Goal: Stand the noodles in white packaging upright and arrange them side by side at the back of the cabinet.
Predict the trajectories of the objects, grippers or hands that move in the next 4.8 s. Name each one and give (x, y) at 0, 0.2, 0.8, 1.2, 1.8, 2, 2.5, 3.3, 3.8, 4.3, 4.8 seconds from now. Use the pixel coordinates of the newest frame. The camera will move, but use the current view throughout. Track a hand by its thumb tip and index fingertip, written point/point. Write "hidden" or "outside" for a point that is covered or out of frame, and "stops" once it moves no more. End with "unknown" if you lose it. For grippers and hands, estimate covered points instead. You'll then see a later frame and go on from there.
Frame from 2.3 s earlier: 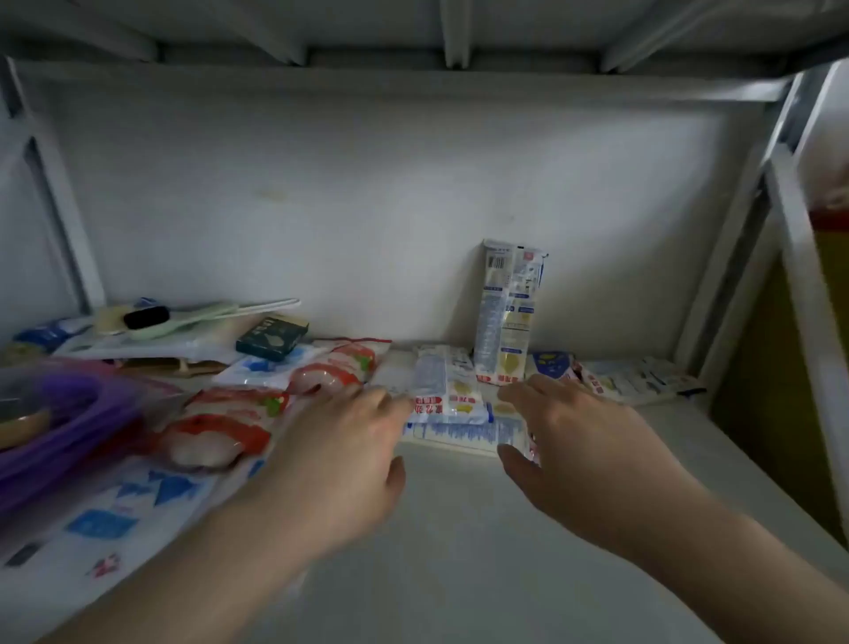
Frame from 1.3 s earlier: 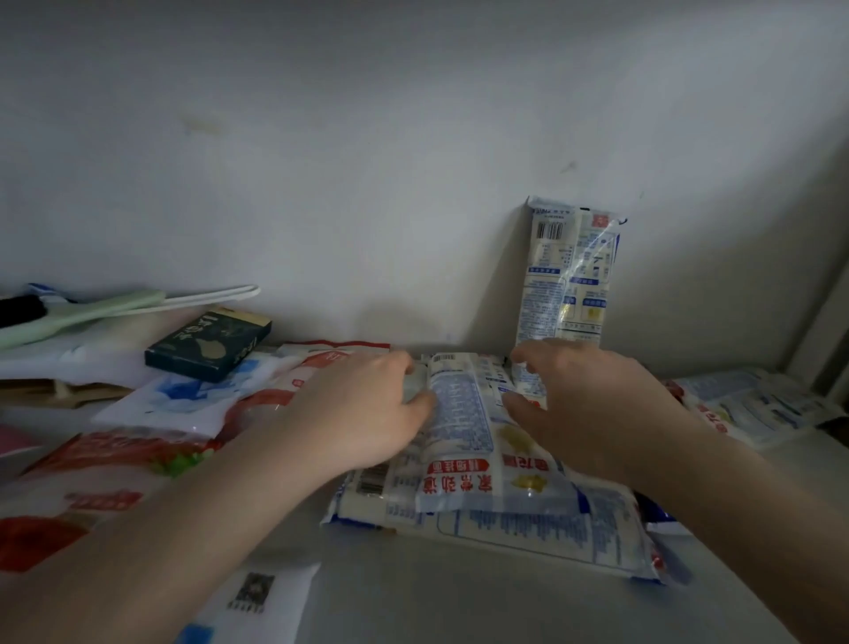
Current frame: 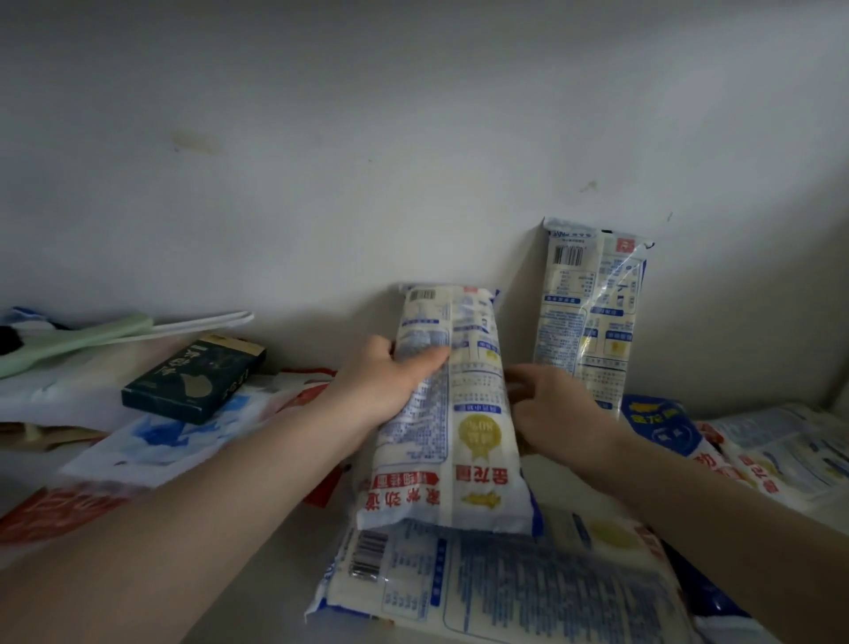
white and blue noodle packet: (448, 396) (436, 369) (446, 310) (434, 314) (432, 323) stops
white and blue noodle packet: (588, 329) (588, 329) (588, 329) (588, 329) (588, 329) (588, 329) (588, 329) (588, 329) (584, 342) (577, 338) (535, 330)
left hand: (453, 342)/(433, 362) (444, 318)/(436, 321) (440, 317)/(435, 290) (426, 352)/(420, 308) (422, 398)/(427, 378) (420, 400)/(426, 380) (424, 401)/(428, 378) (414, 343)/(390, 331) (571, 411)/(533, 400) (560, 406)/(538, 389) (515, 386)/(501, 404)
right hand: (488, 415)/(469, 390) (486, 406)/(435, 386) (442, 369)/(433, 339) (426, 364)/(425, 335) (434, 396)/(433, 377) (435, 395)/(434, 378) (439, 395)/(437, 380) (531, 368)/(541, 366) (572, 402)/(576, 385) (561, 409)/(555, 379) (527, 394)/(528, 371)

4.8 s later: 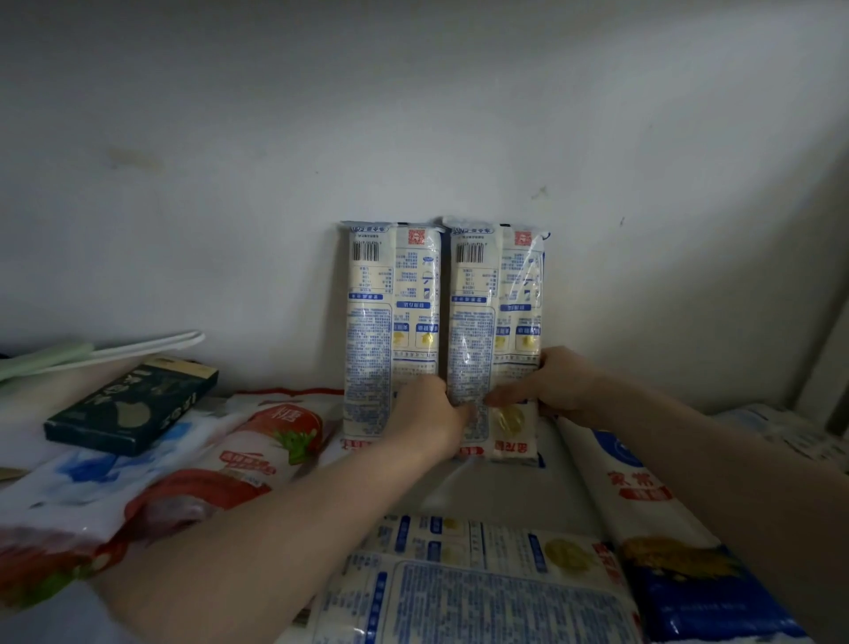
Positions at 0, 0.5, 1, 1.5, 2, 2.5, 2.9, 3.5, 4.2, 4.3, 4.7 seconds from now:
white and blue noodle packet: (654, 515) (654, 515) (654, 515) (654, 515) (654, 515) (709, 521) (775, 450) (649, 351) (630, 338) (616, 347) (599, 362)
left hand: (475, 399)/(461, 418) (464, 407)/(446, 442) (458, 422)/(449, 440) (454, 424)/(448, 432) (543, 462)/(535, 448) (644, 478)/(622, 493) (618, 401)/(643, 418) (627, 404)/(605, 376) (597, 373)/(590, 363) (575, 386)/(576, 374) (558, 412)/(546, 429)
right hand: (487, 407)/(489, 383) (485, 416)/(487, 392) (491, 440)/(493, 415) (495, 434)/(493, 411) (656, 430)/(658, 422) (710, 559)/(637, 488) (697, 518)/(706, 453) (642, 312)/(622, 300) (607, 372)/(590, 354) (590, 380)/(581, 364) (595, 436)/(577, 404)

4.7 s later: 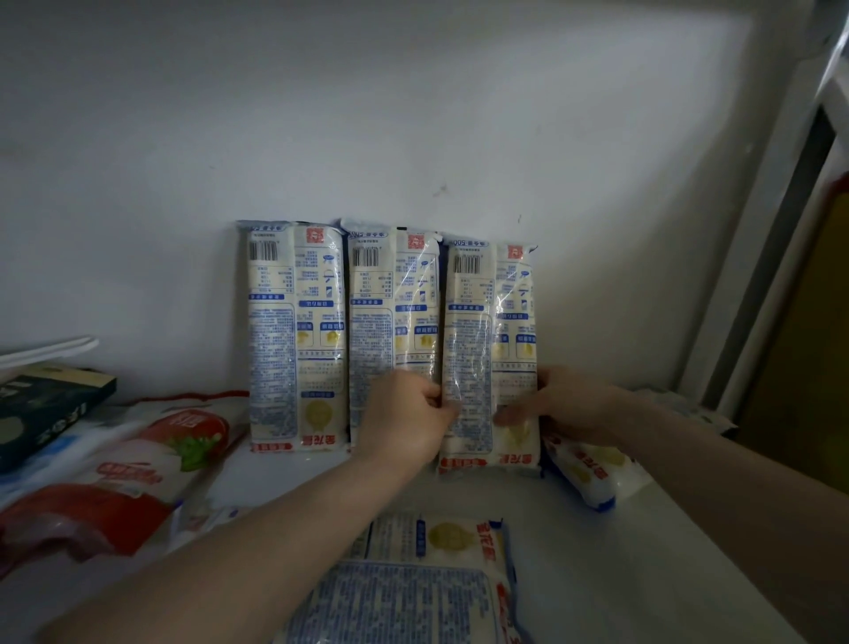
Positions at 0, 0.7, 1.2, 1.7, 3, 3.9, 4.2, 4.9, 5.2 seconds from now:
white and blue noodle packet: (624, 453) (624, 453) (624, 453) (653, 440) (599, 345) (589, 345) stops
left hand: (460, 403)/(449, 420) (457, 418)/(438, 432) (583, 400)/(562, 416) (622, 415)/(589, 434) (564, 390)/(556, 369) (464, 450)/(452, 438) (458, 426)/(450, 433) (455, 409)/(433, 438) (370, 441)/(349, 451)
right hand: (494, 423)/(480, 394) (487, 414)/(484, 386) (653, 420)/(675, 447) (642, 424)/(641, 443) (582, 363)/(572, 333) (507, 421)/(512, 415) (510, 409)/(514, 401) (503, 408)/(519, 420) (404, 449)/(429, 442)

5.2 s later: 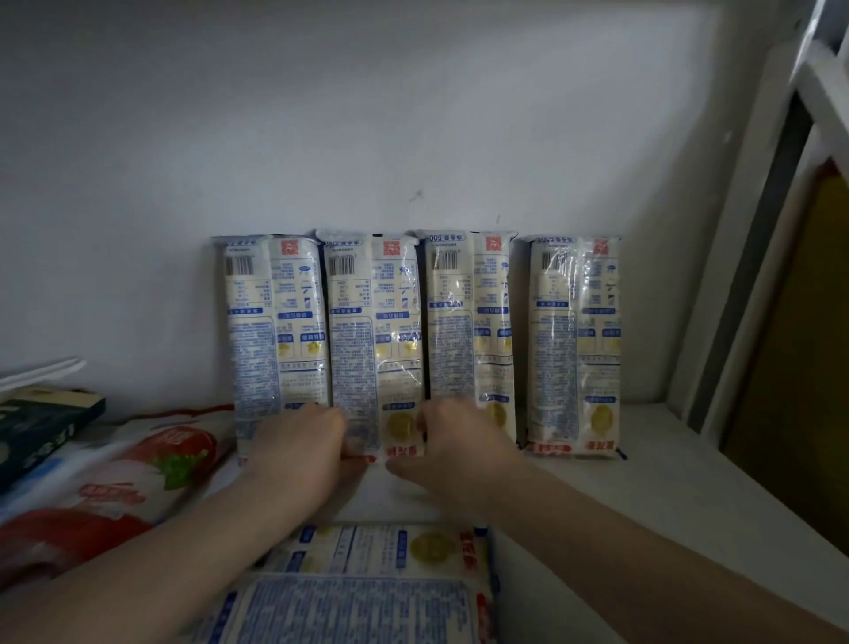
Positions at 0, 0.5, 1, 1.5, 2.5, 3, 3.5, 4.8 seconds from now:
white and blue noodle packet: (574, 345) (574, 345) (574, 345) (574, 345) (574, 345) (574, 345) (576, 345) (555, 342)
left hand: (357, 450)/(335, 461) (336, 439)/(336, 442) (455, 431)/(444, 439) (437, 424)/(440, 438) (431, 421)/(425, 450) (560, 445)/(543, 441) (540, 445)/(542, 445) (508, 424)/(505, 434)
right hand: (387, 458)/(414, 450) (408, 428)/(410, 420) (480, 411)/(496, 400) (485, 414)/(484, 420) (471, 409)/(480, 413) (595, 431)/(616, 403) (588, 451)/(568, 405) (566, 429)/(558, 409)

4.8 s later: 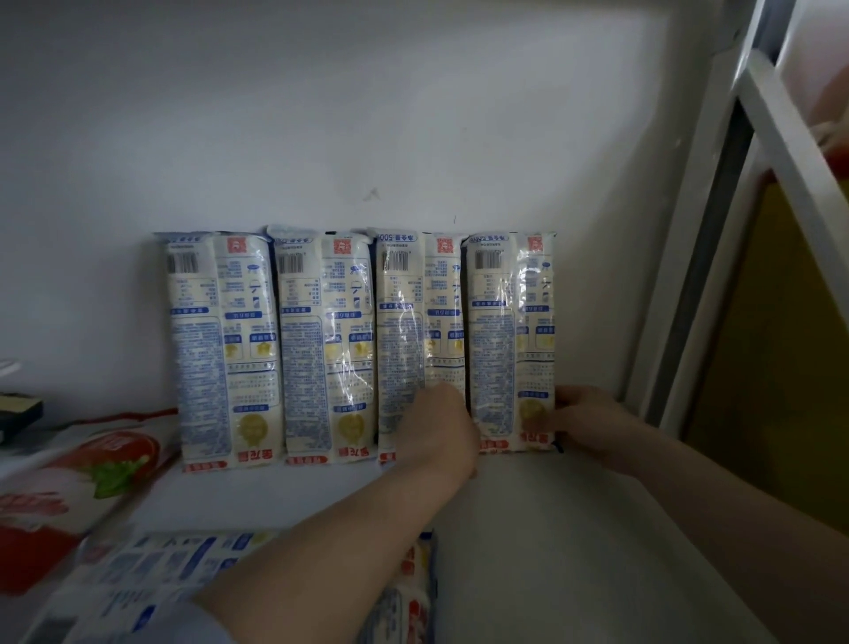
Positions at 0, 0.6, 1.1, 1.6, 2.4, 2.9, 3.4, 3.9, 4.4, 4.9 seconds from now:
white and blue noodle packet: (212, 591) (212, 591) (251, 630) (299, 591) (540, 411) (593, 380) (614, 347) (604, 340) stops
left hand: (465, 425)/(463, 436) (241, 596)/(258, 510) outside/(237, 525) outside/(239, 485) (537, 535)/(534, 483) (586, 483)/(578, 445) (588, 416)/(590, 406) (578, 405)/(578, 409) (572, 422)/(574, 421) (567, 417)/(563, 408)
right hand: (524, 430)/(518, 410) (339, 564)/(355, 485) outside/(328, 595) outside/(317, 607) (518, 484)/(512, 427) (607, 484)/(580, 439) (617, 423)/(611, 393) (608, 411)/(601, 385) (601, 415)/(588, 385) (606, 414)/(600, 384)

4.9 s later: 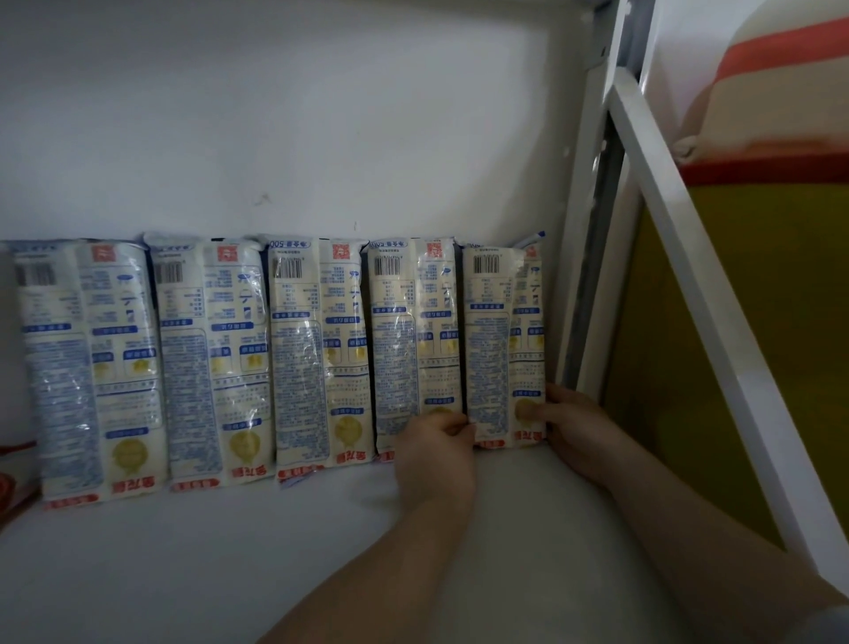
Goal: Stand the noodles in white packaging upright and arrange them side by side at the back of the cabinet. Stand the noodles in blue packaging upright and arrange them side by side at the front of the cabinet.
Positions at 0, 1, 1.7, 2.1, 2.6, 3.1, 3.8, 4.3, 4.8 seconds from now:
white and blue noodle packet: (92, 370) (92, 370) (92, 370) (92, 370) (92, 370) (86, 372) (68, 379) (117, 479) (36, 583)
left hand: (471, 420)/(470, 411) (476, 417)/(471, 409) (468, 442)/(459, 431) (355, 480)/(354, 453) (47, 483)/(40, 463) (90, 391)/(79, 369) (85, 420)/(84, 385) (0, 472)/outside (22, 478)/outside
right hand: (513, 413)/(508, 385) (520, 408)/(509, 389) (513, 402)/(527, 386) (399, 465)/(421, 412) (190, 530)/(236, 470) (98, 495)/(121, 453) (98, 471)/(135, 439) (177, 439)/(180, 455) outside/(8, 568)

